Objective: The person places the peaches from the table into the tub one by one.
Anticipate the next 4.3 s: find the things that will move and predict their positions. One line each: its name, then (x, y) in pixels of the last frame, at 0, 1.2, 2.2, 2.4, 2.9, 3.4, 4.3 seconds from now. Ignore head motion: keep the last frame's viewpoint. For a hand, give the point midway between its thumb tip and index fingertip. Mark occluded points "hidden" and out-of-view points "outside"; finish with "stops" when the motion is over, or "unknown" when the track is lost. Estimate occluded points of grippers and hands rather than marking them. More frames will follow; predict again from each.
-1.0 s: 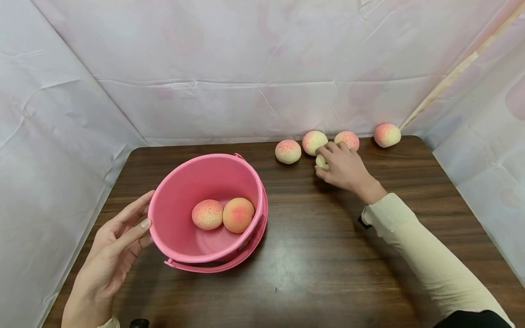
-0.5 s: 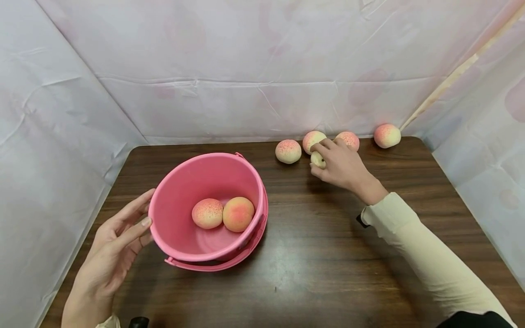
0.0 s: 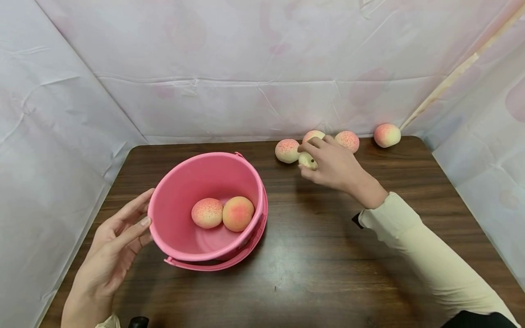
pink plastic bucket: (208, 210) (208, 209) (217, 205) (221, 205) (229, 201) (238, 197) (251, 191)
pale yellow peach: (312, 159) (282, 154) (266, 158) (265, 159) (261, 162) (252, 177) (252, 192)
left hand: (147, 207) (147, 207) (157, 202) (162, 200) (173, 195) (184, 190) (200, 179)
right hand: (300, 159) (265, 153) (249, 158) (247, 159) (244, 161) (235, 182) (241, 200)

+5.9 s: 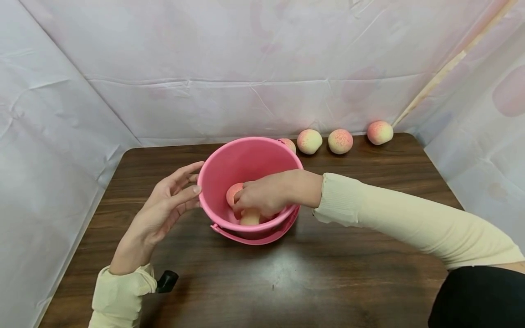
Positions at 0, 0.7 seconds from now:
right hand: (248, 222) (230, 174)

